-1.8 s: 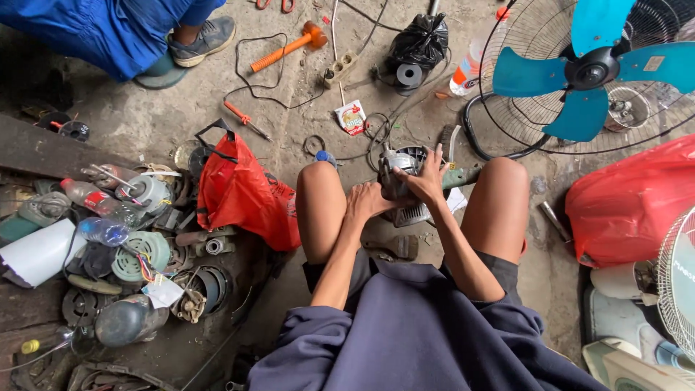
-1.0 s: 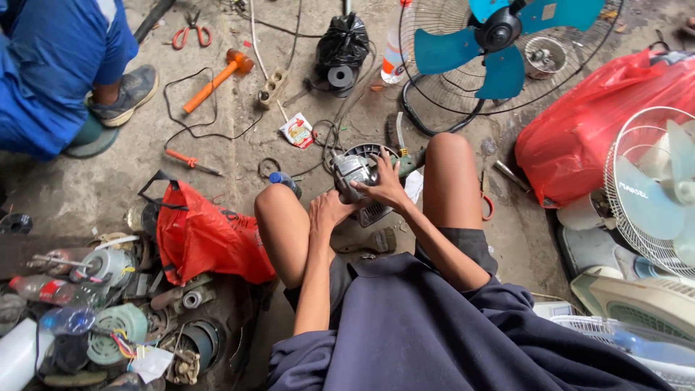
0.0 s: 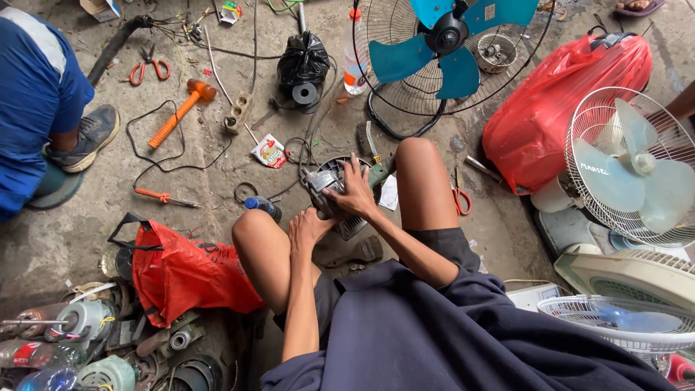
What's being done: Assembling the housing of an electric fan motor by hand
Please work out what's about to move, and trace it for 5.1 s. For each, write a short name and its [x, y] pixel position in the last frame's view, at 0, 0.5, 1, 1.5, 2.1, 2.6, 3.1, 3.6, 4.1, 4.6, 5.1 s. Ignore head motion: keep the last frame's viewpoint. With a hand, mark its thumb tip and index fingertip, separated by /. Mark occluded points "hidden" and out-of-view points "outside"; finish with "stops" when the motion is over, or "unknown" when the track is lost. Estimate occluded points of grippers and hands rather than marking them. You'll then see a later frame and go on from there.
silver fan motor with dark housing: [330, 191] [330, 193] [330, 190] [328, 177] [329, 177] [337, 173] [339, 176] [339, 178] [342, 190] stops
left hand: [340, 218]/[318, 222] [340, 217]/[316, 223] [341, 215]/[316, 222] [343, 202]/[316, 208] [346, 205]/[317, 212] [345, 202]/[323, 209] [345, 192]/[313, 181] [346, 193]/[318, 195] [345, 211]/[316, 206] [349, 213]/[323, 213] [349, 211]/[320, 212]
right hand: [321, 191]/[338, 162] [321, 194]/[340, 163] [322, 194]/[340, 161] [321, 184]/[335, 149] [318, 179]/[335, 148] [328, 177]/[347, 158] [332, 178]/[351, 153] [337, 179]/[358, 152] [336, 194]/[362, 163] [338, 197]/[360, 170] [340, 193]/[357, 168]

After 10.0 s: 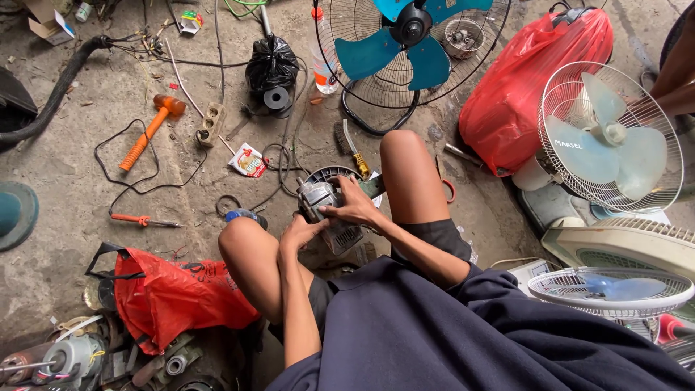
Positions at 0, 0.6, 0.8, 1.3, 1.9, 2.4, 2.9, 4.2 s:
left hand: [331, 221]/[307, 221] [332, 223]/[306, 223] [334, 222]/[307, 223] [333, 222]/[306, 219] [329, 225]/[302, 222] [326, 220]/[302, 223] [322, 210]/[308, 223] [319, 211]/[295, 213]

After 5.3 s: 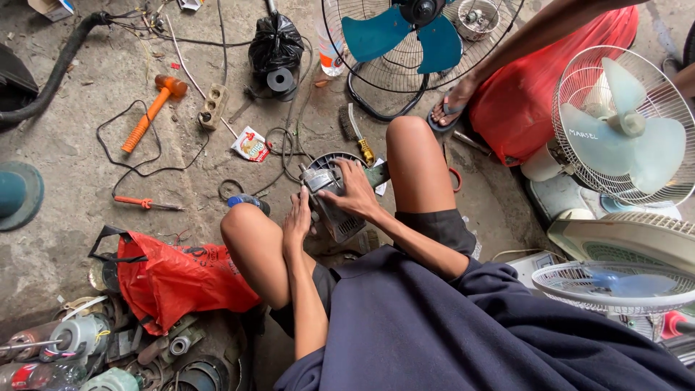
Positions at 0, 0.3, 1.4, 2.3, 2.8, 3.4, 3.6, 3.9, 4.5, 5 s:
right hand: [318, 194]/[330, 161] [320, 197]/[332, 162] [318, 188]/[339, 151] [318, 190]/[340, 153] [319, 198]/[339, 161] [319, 188]/[338, 153] [322, 191]/[341, 154] [321, 194]/[339, 158] [324, 204]/[342, 168] [321, 200]/[339, 165]

